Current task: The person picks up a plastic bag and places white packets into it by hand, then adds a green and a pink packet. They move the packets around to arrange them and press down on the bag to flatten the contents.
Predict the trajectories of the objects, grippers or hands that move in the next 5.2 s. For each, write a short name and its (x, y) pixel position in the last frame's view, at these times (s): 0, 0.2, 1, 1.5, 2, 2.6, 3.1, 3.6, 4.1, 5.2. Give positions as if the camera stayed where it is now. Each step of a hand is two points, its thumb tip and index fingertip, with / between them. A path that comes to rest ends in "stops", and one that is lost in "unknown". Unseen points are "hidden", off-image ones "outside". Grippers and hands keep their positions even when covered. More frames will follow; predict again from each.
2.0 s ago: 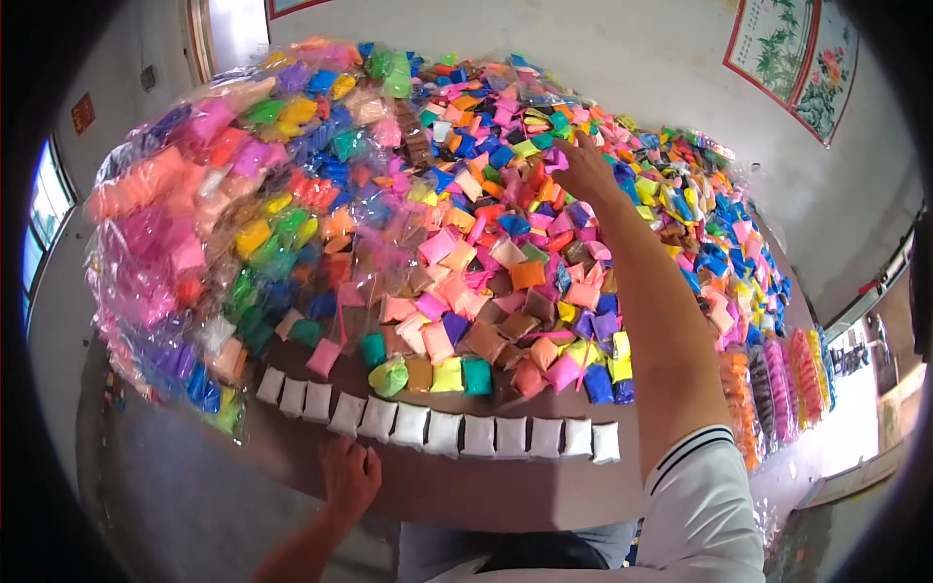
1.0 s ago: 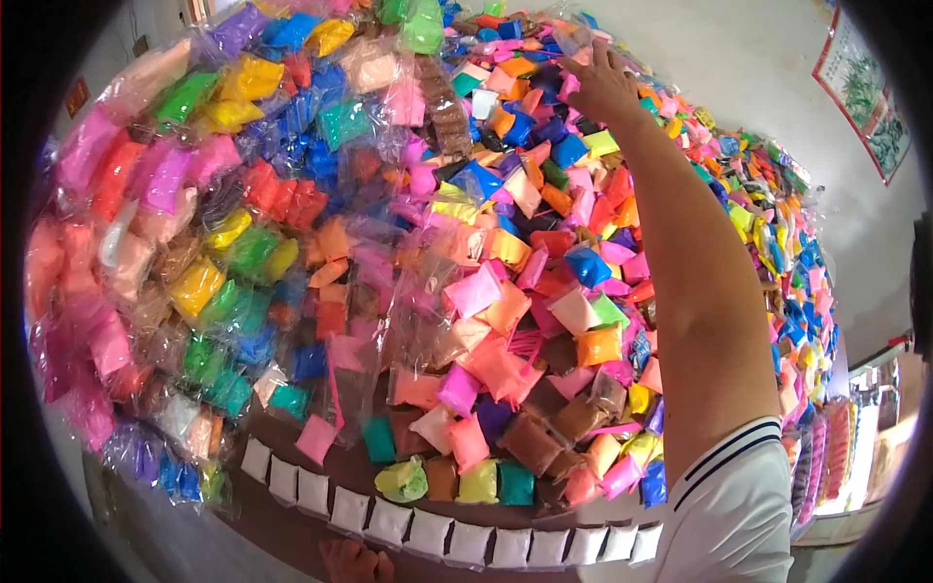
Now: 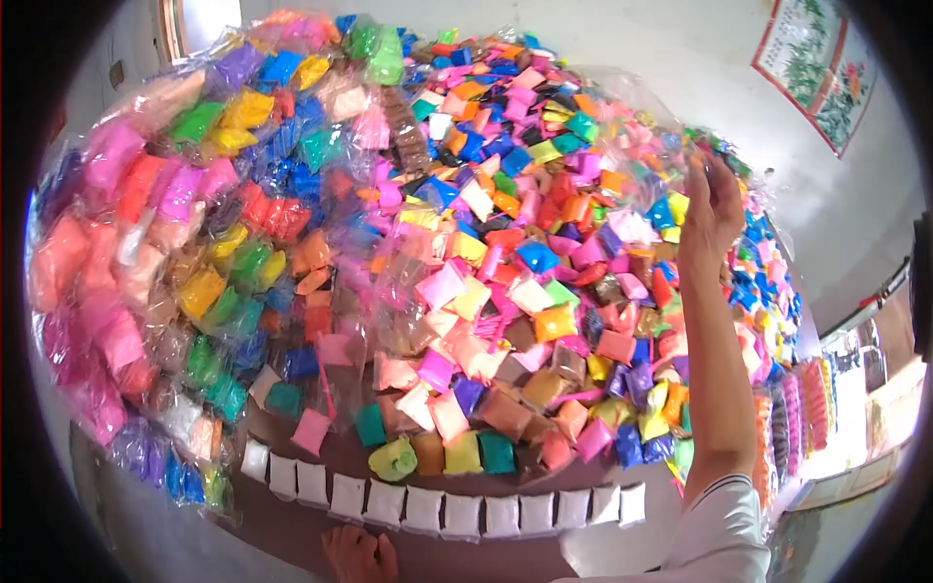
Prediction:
clear plastic bag: (641, 146) (711, 245) (594, 581) outside outside outside outside outside outside outside
left hand: (384, 539)/(374, 547) (383, 540)/(374, 552) outside/(493, 577) outside outside outside outside outside outside outside
right hand: (695, 170)/(704, 159) (769, 302)/(770, 300) (685, 576)/(688, 557) outside outside outside (669, 582)/outside outside outside outside

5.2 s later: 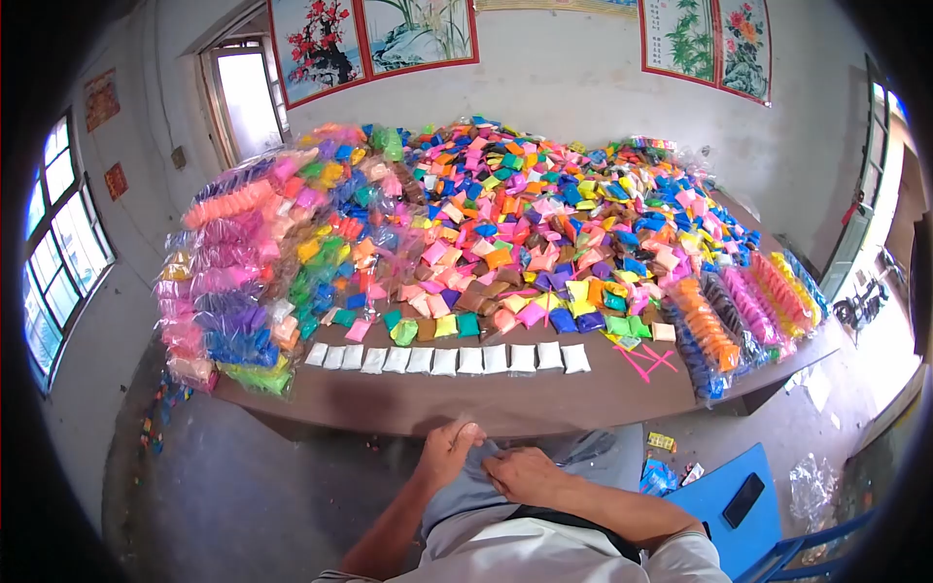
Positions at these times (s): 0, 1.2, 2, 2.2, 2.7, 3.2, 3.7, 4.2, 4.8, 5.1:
clear plastic bag: (525, 449) (536, 441) (528, 424) (524, 428) (526, 424) (520, 416) (526, 423) (526, 419) (528, 421) (529, 427)
pair of white packets: (563, 357) (563, 357) (563, 357) (563, 357) (563, 357) (563, 357) (554, 353) (543, 352) (551, 347) (575, 365)
left hand: (472, 426)/(480, 435) (469, 424)/(474, 425) (457, 420)/(468, 424) (448, 421)/(456, 417) (439, 419)/(453, 431) (434, 429)/(446, 434) (440, 436)/(451, 441) (441, 438)/(451, 443) stops
right hand: (497, 482)/(495, 468) (560, 489)/(570, 450) (531, 482)/(537, 426) (539, 521)/(527, 473) (612, 387)/(615, 374) (579, 368)/(570, 344) (572, 359)/(569, 339) (554, 359)/(548, 338) (555, 358)/(562, 334) (573, 360)/(582, 351)

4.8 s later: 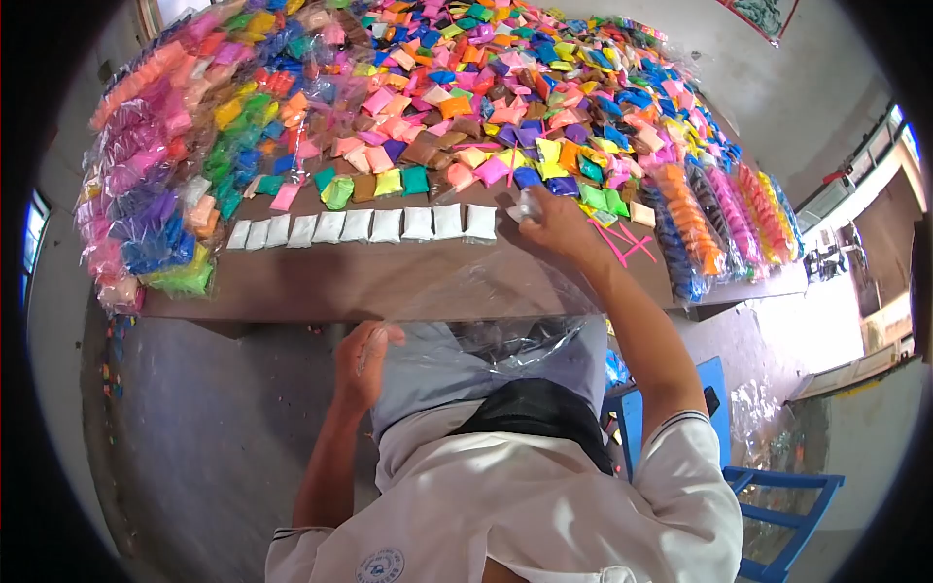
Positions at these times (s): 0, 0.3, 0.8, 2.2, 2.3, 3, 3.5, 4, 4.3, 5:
clear plastic bag: (496, 306) (495, 313) (493, 309) (507, 262) (506, 264) (505, 263) (493, 259) (445, 281) (453, 274) (425, 293)
pair of white packets: (520, 211) (548, 237) (580, 218) (486, 265) (478, 267) (445, 289) (417, 307) (412, 320) (406, 330) (374, 340)
left hand: (383, 331)/(398, 334) (387, 337)/(400, 339) (379, 329)/(392, 333) (422, 255)/(434, 260) (427, 254)/(439, 260) (413, 247)/(425, 252) (389, 251)/(411, 257) (359, 260)/(383, 268) (356, 266)/(382, 275) (323, 287)/(352, 295)
right hand: (525, 226)/(534, 197) (546, 230)/(555, 221) (579, 212)/(586, 203) (482, 269)/(508, 246) (473, 276)/(499, 251) (440, 296)/(455, 265) (429, 332)/(423, 293) (473, 292)/(474, 290) (589, 155)/(580, 161) (475, 236)/(471, 202)

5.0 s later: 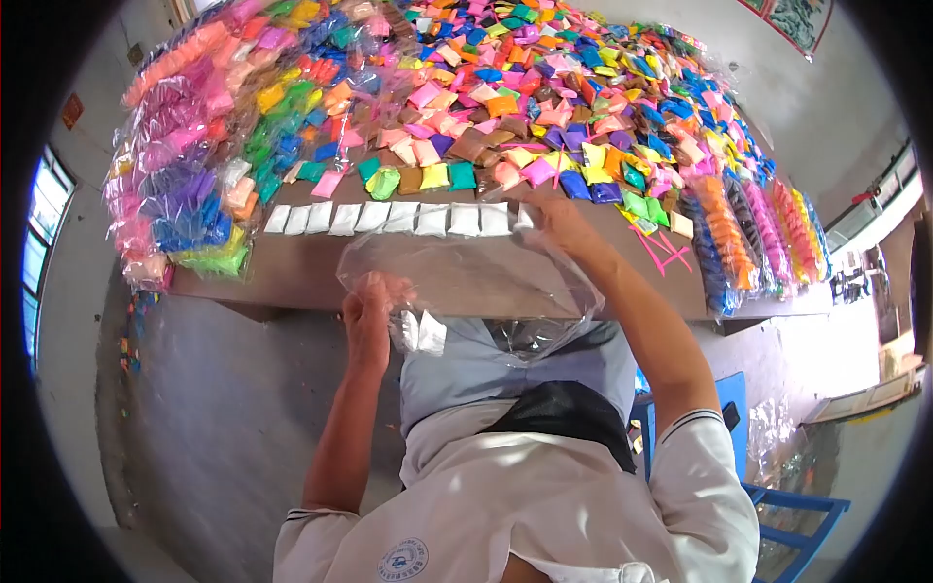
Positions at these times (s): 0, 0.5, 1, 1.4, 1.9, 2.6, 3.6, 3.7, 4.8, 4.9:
clear plastic bag: (474, 289) (468, 277) (495, 271) (543, 254) (542, 256) (533, 257) (497, 265) (482, 267) (443, 276) (443, 268)
pair of white packets: (423, 332) (419, 332) (443, 322) (484, 299) (481, 302) (475, 305) (442, 315) (431, 317) (392, 325) (393, 324)
pair of white packets: (507, 219) (502, 220) (715, 316) (549, 244) (511, 300) (504, 301) (487, 314) (476, 315) (434, 321) (433, 320)
white packet: (464, 220) (464, 220) (464, 220) (464, 220) (464, 220) (464, 220) (464, 220) (464, 220) (486, 206) (533, 175)
left hand: (371, 275)/(399, 286) (364, 277)/(395, 289) (396, 261)/(420, 274) (441, 239)/(468, 247) (446, 246)/(470, 251) (438, 251)/(463, 260) (400, 261)/(428, 269) (388, 264)/(417, 272) (347, 277)/(371, 290) (345, 277)/(372, 287)
right hand: (524, 236)/(520, 202) (506, 238)/(497, 197) (711, 347)/(694, 250) (528, 259)/(529, 229) (499, 278)/(514, 292) (509, 277)/(522, 293) (549, 179)/(543, 170) (509, 210)/(501, 192) (496, 222)/(489, 191) (533, 178)/(531, 174)

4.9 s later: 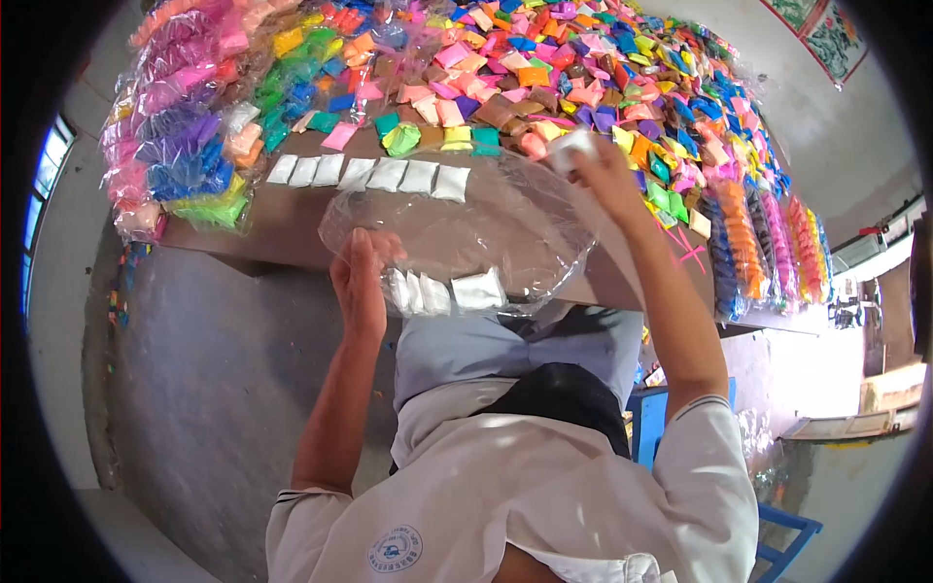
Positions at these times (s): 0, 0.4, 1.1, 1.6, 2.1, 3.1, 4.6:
clear plastic bag: (466, 236) (524, 250) (551, 248) (556, 242) (571, 242) (555, 234) (551, 233)
pair of white packets: (405, 291) hidden hidden hidden (500, 264) (505, 265) (491, 267)
pair of white packets: (459, 293) hidden hidden hidden (523, 270) (530, 264) (514, 263)
white packet: (570, 150) (589, 286) hidden hidden (545, 272) (549, 257) (535, 268)
left hand: (358, 236)/(385, 249) (389, 229)/(405, 235) (428, 222)/(449, 223) (431, 210)/(457, 214) (473, 201)/(492, 211) (494, 216)/(498, 226) (474, 220)/(484, 242)
right hand: (570, 153)/(567, 149) (575, 311)/(599, 288) (525, 283)/(524, 273) (528, 266)/(526, 248) (542, 264)/(546, 262) (559, 252)/(568, 241) (544, 261)/(543, 253)

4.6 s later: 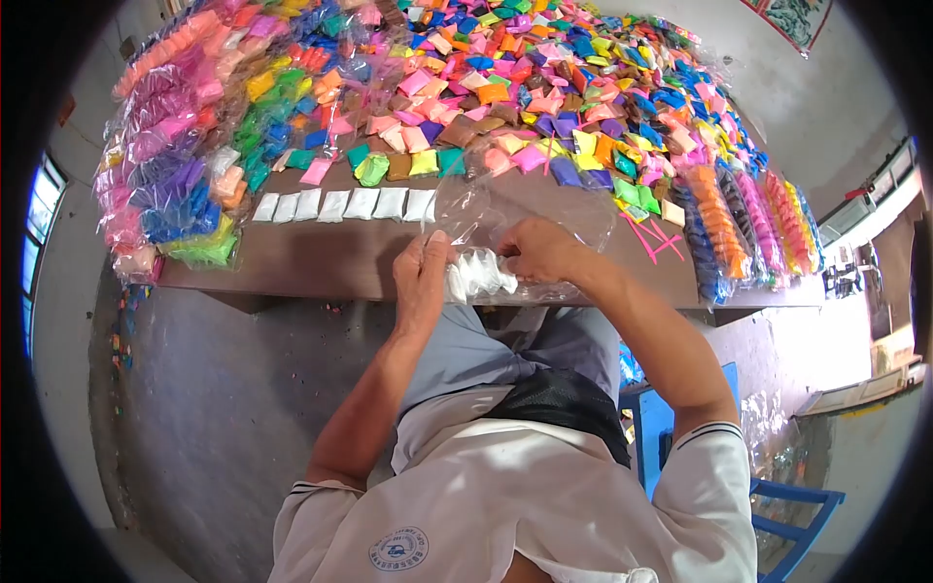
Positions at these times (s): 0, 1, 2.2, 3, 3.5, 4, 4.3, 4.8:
clear plastic bag: (513, 240) (503, 239) (496, 240) (479, 253) (486, 245) (491, 237) (485, 235) (473, 246)
pair of white packets: (458, 278) (448, 280) (438, 280) (424, 282) (442, 270) (445, 267) stops
pair of white packets: (480, 273) (468, 278) (458, 277) (445, 279) (464, 266) (471, 263) stops
white packet: (503, 275) (491, 284) (482, 284) (468, 282) (489, 267) (494, 267) (496, 262) (499, 261)
left hand: (436, 236)/(450, 256) (435, 240)/(445, 249) (423, 240)/(435, 251) (390, 241)/(407, 254) (411, 222)/(439, 235) (413, 227)/(436, 245) (414, 231)/(438, 246) (424, 238)/(441, 249)
right hand: (511, 268)/(511, 261) (492, 270)/(493, 266) (481, 276)/(480, 263) (467, 278)/(468, 264) (478, 249)/(496, 261) (495, 248)/(511, 258) (486, 210)/(500, 229) (405, 199)/(408, 177)

